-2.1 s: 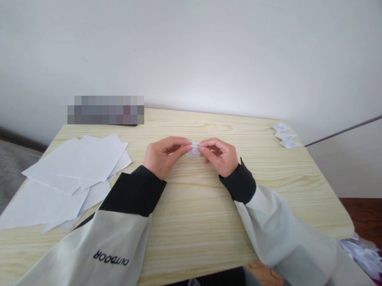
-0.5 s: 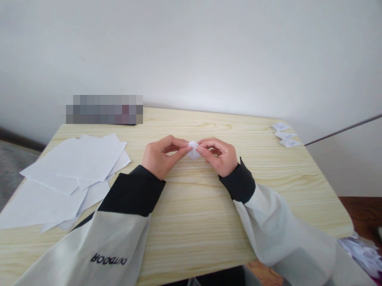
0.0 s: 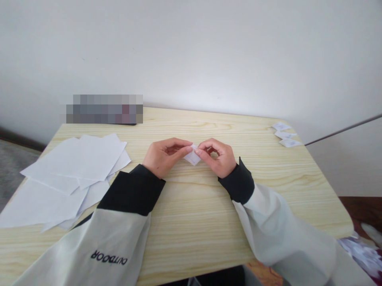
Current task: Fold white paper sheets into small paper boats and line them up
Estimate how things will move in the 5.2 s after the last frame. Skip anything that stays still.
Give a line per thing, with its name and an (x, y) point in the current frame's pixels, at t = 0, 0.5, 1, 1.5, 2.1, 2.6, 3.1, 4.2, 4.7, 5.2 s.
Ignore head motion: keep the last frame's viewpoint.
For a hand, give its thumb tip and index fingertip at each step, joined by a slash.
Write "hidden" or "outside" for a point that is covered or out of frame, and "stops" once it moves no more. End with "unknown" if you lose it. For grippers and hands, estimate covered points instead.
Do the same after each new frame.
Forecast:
small folded white paper boat: (193, 156) (194, 156) (193, 154) (193, 153) (194, 153) (193, 153) (193, 158) (193, 150) (195, 146) (194, 145)
left hand: (195, 149)/(192, 146) (194, 150)/(192, 149) (194, 148)/(191, 147) (194, 148)/(190, 142) (192, 150)/(190, 148) (192, 147)/(192, 149) (194, 149)/(192, 151) (192, 148)/(192, 149) (189, 148)/(187, 145) (188, 146)/(186, 143)
right hand: (197, 152)/(198, 154) (197, 152)/(198, 154) (196, 150)/(199, 151) (197, 149)/(199, 149) (198, 149)/(202, 146) (199, 150)/(202, 147) (195, 153)/(199, 150) (199, 146)/(203, 144) (203, 142)/(207, 142) (203, 143)/(206, 142)

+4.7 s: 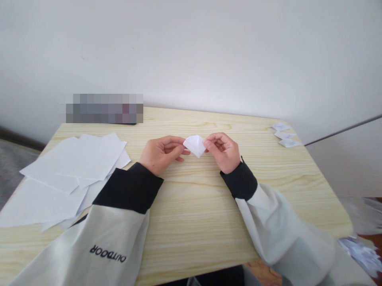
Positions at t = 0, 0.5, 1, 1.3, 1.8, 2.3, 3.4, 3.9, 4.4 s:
small folded white paper boat: (195, 145) (195, 145) (193, 144) (194, 144) (193, 144) (193, 145) (190, 156) (189, 155) (191, 152)
left hand: (189, 147)/(187, 144) (188, 145)/(187, 143) (187, 142)/(186, 141) (186, 143)/(185, 141) (186, 143)/(185, 140) (186, 144)/(186, 142) (192, 148)/(189, 145) (190, 148)/(187, 143) (190, 158)/(188, 151)
right hand: (204, 141)/(207, 141) (204, 142)/(207, 141) (203, 144)/(200, 140) (202, 144)/(200, 141) (202, 145)/(200, 142) (202, 146)/(200, 143) (196, 152)/(195, 151) (196, 150)/(199, 150) (199, 152)/(196, 148)

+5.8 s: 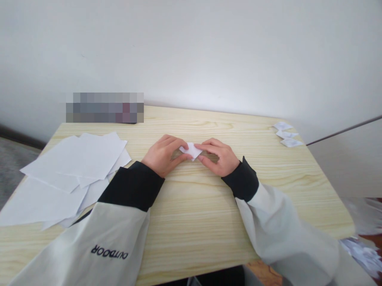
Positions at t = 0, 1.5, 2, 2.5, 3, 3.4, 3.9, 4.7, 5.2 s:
left hand: (191, 156)/(187, 151) (186, 151)/(188, 151) (187, 150)/(188, 147) (188, 149)/(187, 149) (189, 152)/(188, 146) (190, 149)/(189, 145) (189, 146)/(188, 148) stops
right hand: (199, 157)/(194, 147) (196, 150)/(197, 153) (195, 150)/(199, 154) (196, 149)/(199, 153) (195, 150)/(199, 150) (193, 153)/(196, 156) (193, 154)/(197, 159) (198, 149)/(202, 156) (199, 148)/(200, 152)

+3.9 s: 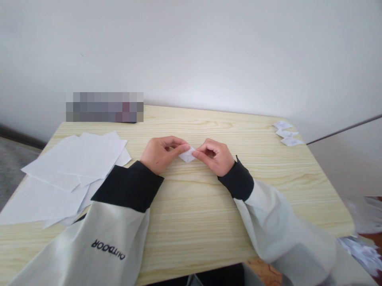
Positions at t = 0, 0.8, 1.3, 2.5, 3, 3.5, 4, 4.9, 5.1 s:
left hand: (189, 146)/(188, 147) (188, 145)/(189, 147) (188, 143)/(187, 151) (185, 150)/(188, 146) (187, 152)/(185, 153) (183, 155)/(186, 155) (181, 159)/(186, 157) (191, 153)/(188, 152) (190, 154)/(190, 156)
right hand: (193, 153)/(197, 158) (198, 148)/(202, 155) (198, 147)/(199, 151) (196, 151)/(193, 147) (195, 153)/(191, 152) (203, 157)/(192, 157) (200, 157)/(194, 157) (194, 154)/(195, 156) (193, 156)/(196, 159)

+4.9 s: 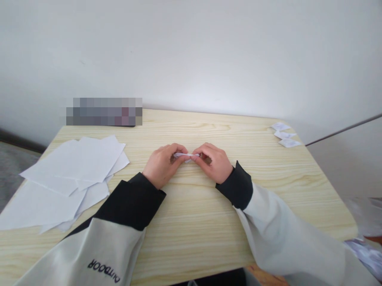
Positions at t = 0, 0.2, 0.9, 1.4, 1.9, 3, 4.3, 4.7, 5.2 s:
left hand: (189, 156)/(186, 155) (187, 156)/(188, 158) (188, 154)/(189, 158) (190, 159)/(189, 160) (194, 163)/(191, 159) (193, 165)/(189, 164) (191, 153)/(189, 149) (187, 155)/(185, 150) (186, 155)/(186, 149)
right hand: (191, 157)/(193, 159) (191, 158)/(193, 161) (194, 155)/(195, 160) (194, 158)/(197, 167) (194, 158)/(197, 167) (193, 161)/(195, 168) (196, 158)/(193, 153) (196, 155)/(195, 155) (191, 156)/(192, 157)

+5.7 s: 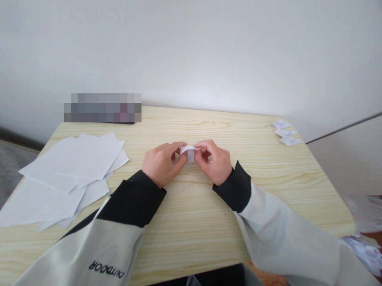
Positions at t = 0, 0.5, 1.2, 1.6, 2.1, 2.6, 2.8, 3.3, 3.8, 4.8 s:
small folded white paper boat: (190, 153) (188, 149) (188, 153) (188, 152) (189, 152) (188, 159) (188, 160) (189, 162) (187, 158) (189, 146)
left hand: (182, 153)/(185, 145) (185, 151)/(185, 139) (189, 151)/(186, 150) (190, 151)/(183, 148) (191, 156)/(184, 151) (192, 158)/(185, 160) (192, 155)/(188, 159) (193, 158)/(189, 159) (195, 163)/(189, 161) (180, 139)/(178, 142)
right hand: (197, 152)/(193, 150) (200, 151)/(192, 152) (192, 153)/(193, 154) (188, 158)/(189, 153) (190, 157)/(193, 157) (190, 158)/(191, 162) (189, 160)/(192, 164) (193, 157)/(191, 163) (193, 155)/(192, 161) (202, 143)/(199, 143)

